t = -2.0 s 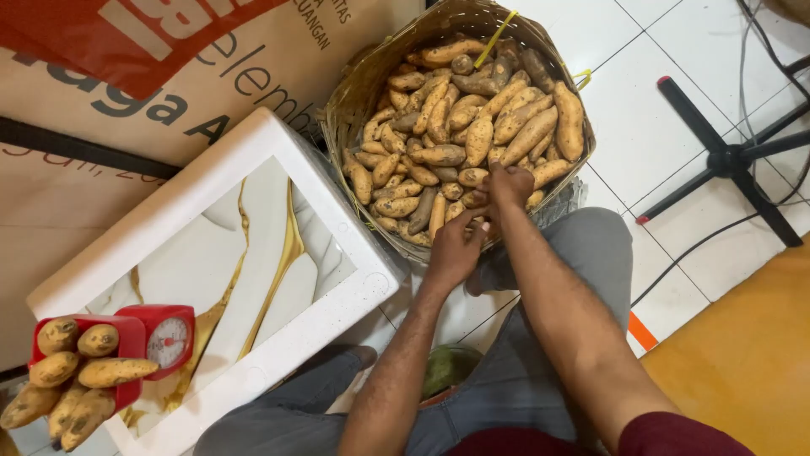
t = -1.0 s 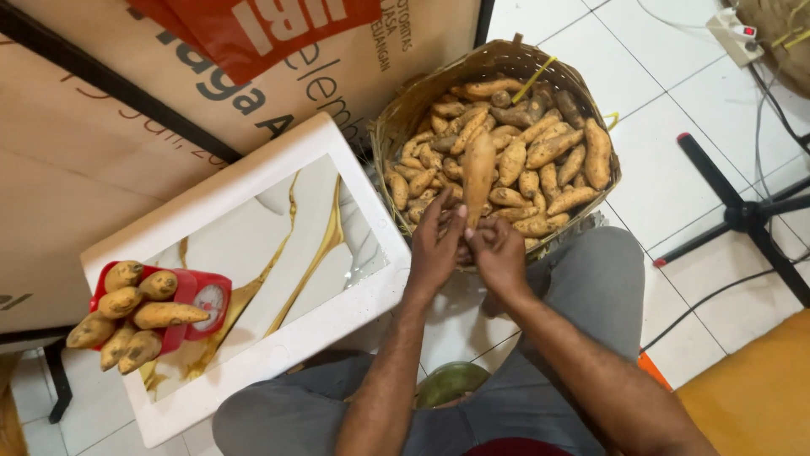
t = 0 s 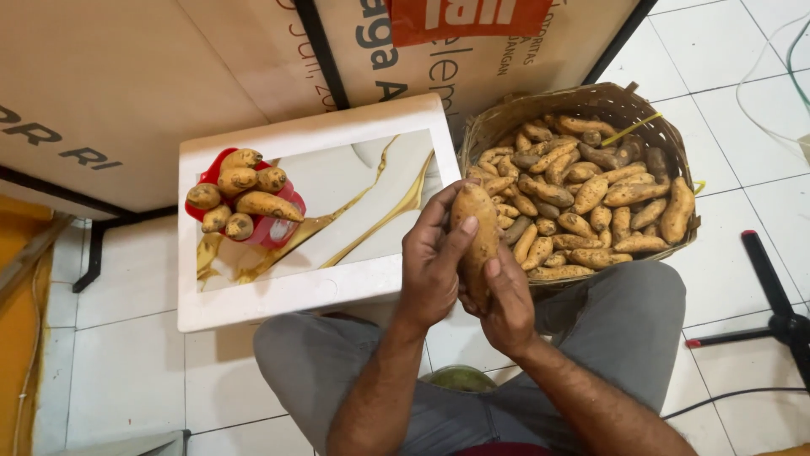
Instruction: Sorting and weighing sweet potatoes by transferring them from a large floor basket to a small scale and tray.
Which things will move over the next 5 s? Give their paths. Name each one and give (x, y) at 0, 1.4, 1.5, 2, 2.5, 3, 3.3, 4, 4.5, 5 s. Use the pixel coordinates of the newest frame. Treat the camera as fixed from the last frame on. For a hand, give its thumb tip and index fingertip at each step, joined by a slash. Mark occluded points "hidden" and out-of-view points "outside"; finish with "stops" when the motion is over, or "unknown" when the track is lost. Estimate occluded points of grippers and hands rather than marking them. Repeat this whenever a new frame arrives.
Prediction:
long tan sweet potato: (476, 241) (449, 254) (452, 255) (448, 249) (451, 260) (455, 259) (456, 253) (447, 246) (461, 252) (454, 260)
left hand: (468, 222)/(472, 184) (424, 211)/(457, 204) (429, 217)/(460, 210) (424, 212)/(448, 181) (428, 223)/(455, 203) (427, 225)/(459, 204) (475, 251)/(467, 203) (455, 233)/(450, 188) (470, 243)/(474, 204) (431, 227)/(466, 212)
right hand: (497, 259)/(460, 240) (460, 242)/(447, 296) (465, 231)/(455, 294) (464, 248)/(428, 236) (473, 253)/(431, 274) (475, 262)/(433, 260) (483, 232)/(454, 285) (467, 236)/(442, 264) (483, 231)/(454, 277) (467, 249)/(444, 289)

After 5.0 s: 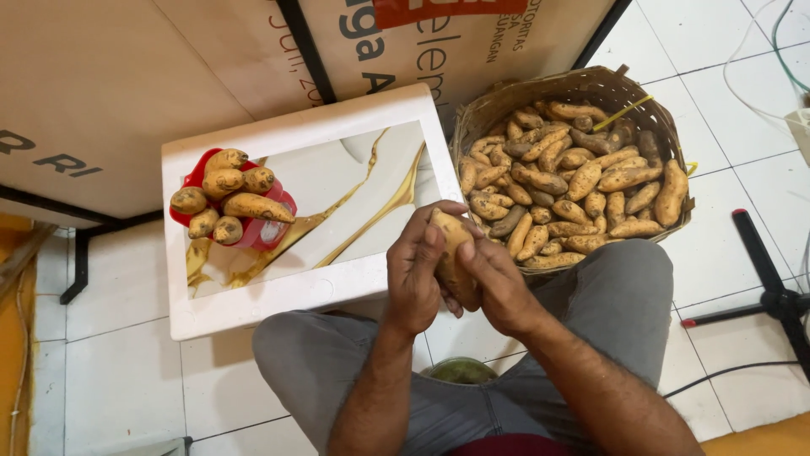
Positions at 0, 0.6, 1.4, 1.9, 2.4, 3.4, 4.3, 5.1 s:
left hand: (430, 225)/(464, 207) (433, 229)/(455, 212) (419, 225)/(446, 223) (474, 251)/(456, 177) (442, 231)/(450, 200) (439, 224)/(460, 195) (458, 229)/(449, 178) (466, 239)/(446, 175)
right hand: (467, 245)/(444, 287) (460, 267)/(430, 268) (457, 271)/(427, 279) (490, 218)/(449, 265) (473, 239)/(426, 245) (463, 245)/(438, 253) (482, 219)/(444, 257) (479, 219)/(448, 238)

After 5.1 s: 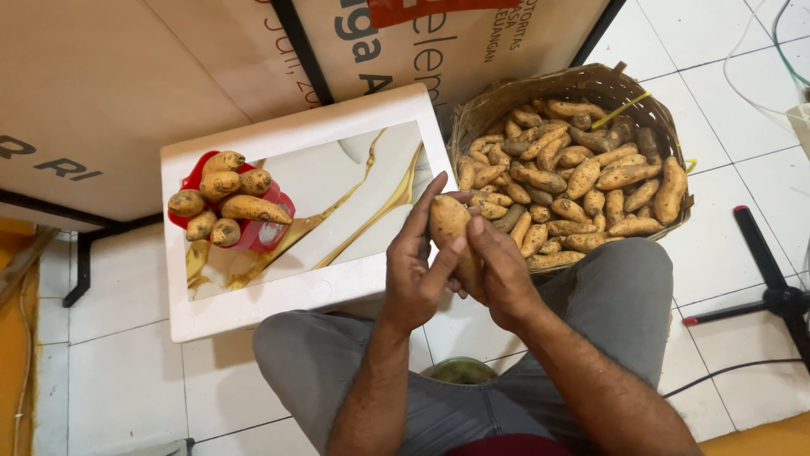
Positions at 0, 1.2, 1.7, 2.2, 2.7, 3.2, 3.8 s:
long tan sweet potato: (457, 243) (454, 237) (450, 238) (453, 248) (448, 251) (446, 260) (456, 244)
left hand: (465, 241)/(444, 176) (448, 225)/(441, 177) (434, 220)/(447, 200) (428, 219)/(450, 186) (436, 223)/(443, 193) (412, 214)/(448, 211) (442, 230)/(440, 180)
right hand: (478, 220)/(447, 239) (480, 229)/(454, 257) (472, 239)/(448, 257) (475, 240)/(443, 254) (463, 242)/(439, 245) (456, 258)/(438, 259) (459, 239)/(445, 238)

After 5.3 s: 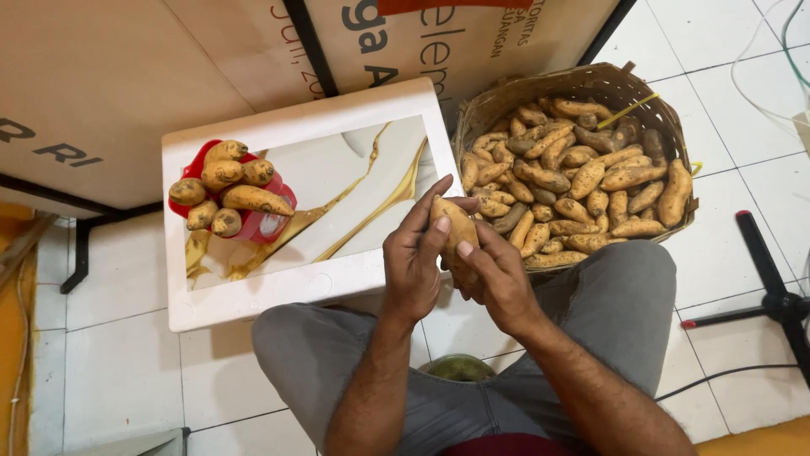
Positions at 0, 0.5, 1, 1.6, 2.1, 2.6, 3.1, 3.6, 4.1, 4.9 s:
left hand: (443, 221)/(449, 177) (455, 229)/(445, 175) (463, 231)/(448, 175) (460, 229)/(445, 177) (437, 220)/(467, 189) (467, 244)/(466, 180) (442, 226)/(458, 180) (440, 222)/(464, 190) (434, 217)/(457, 180) (446, 218)/(449, 182)
right hand: (467, 246)/(443, 234) (483, 230)/(448, 244) (456, 246)/(438, 222) (464, 242)/(449, 205) (466, 238)/(445, 211) (485, 246)/(448, 219) (479, 245)/(442, 224) (467, 253)/(448, 217) (459, 250)/(444, 232) (450, 264)/(440, 231)

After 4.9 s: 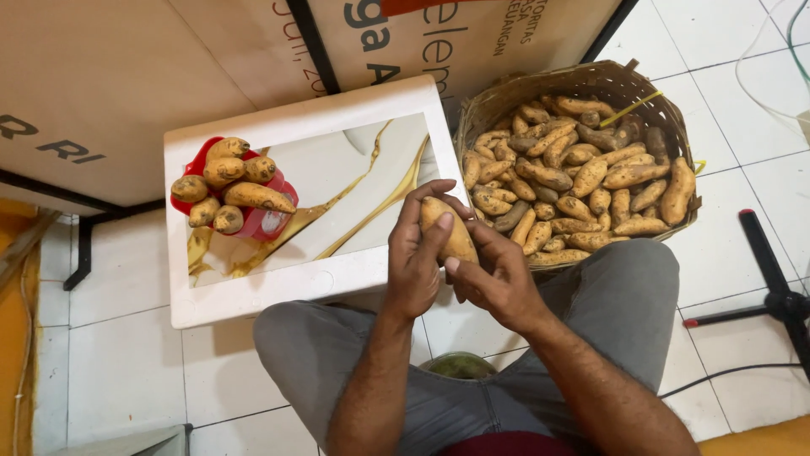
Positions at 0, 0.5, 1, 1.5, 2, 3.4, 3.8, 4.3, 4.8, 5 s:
long tan sweet potato: (451, 237) (454, 241) (444, 239) (484, 226) (466, 245) (466, 250) (469, 255) (469, 252) (458, 239) (464, 228)
left hand: (449, 219)/(452, 182) (473, 247)/(443, 174) (433, 208)/(437, 202) (461, 232)/(466, 220) (452, 210)/(484, 241) (449, 218)/(481, 232) (460, 218)/(485, 221) (460, 215)/(486, 233) (439, 209)/(467, 196) (458, 223)/(460, 179)
right hand: (453, 265)/(442, 232) (483, 224)/(457, 249) (446, 271)/(449, 243) (488, 221)/(508, 181) (482, 219)/(475, 191) (456, 243)/(467, 190) (481, 216)/(481, 192) (483, 209)/(479, 199) (449, 244)/(474, 195) (482, 219)/(462, 201)

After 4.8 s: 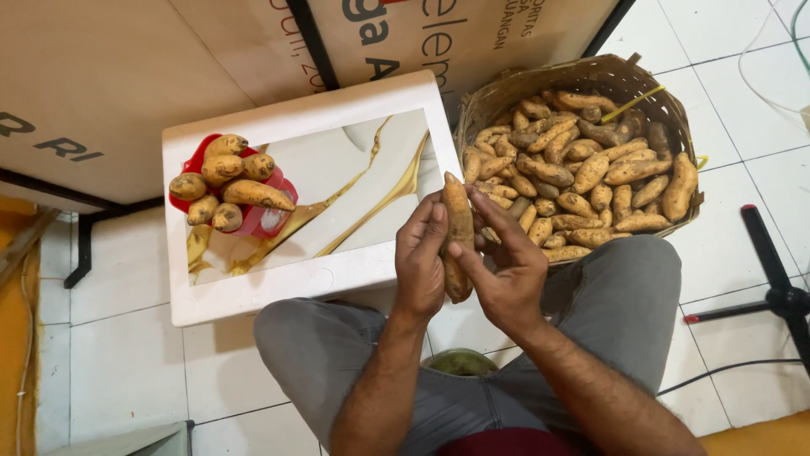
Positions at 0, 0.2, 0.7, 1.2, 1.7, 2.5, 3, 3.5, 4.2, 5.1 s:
long tan sweet potato: (458, 237) (464, 225) (453, 246) (476, 236) (465, 246) (464, 240) (464, 254) (460, 239) (468, 236) (477, 238)
left hand: (439, 206)/(467, 193) (458, 220)/(461, 176) (429, 203)/(469, 212) (481, 239)/(480, 186) (447, 205)/(472, 186) (470, 226)/(465, 173) (444, 205)/(469, 183) (454, 199)/(463, 176) (468, 224)/(470, 181) (492, 232)/(460, 167)
right hand: (449, 242)/(475, 192) (483, 216)/(462, 198) (465, 247)/(434, 240) (506, 214)/(458, 253) (480, 233)/(444, 240) (482, 224)/(449, 241) (470, 229)/(443, 251) (471, 226)/(436, 221) (483, 235)/(450, 206) (496, 241)/(461, 223)

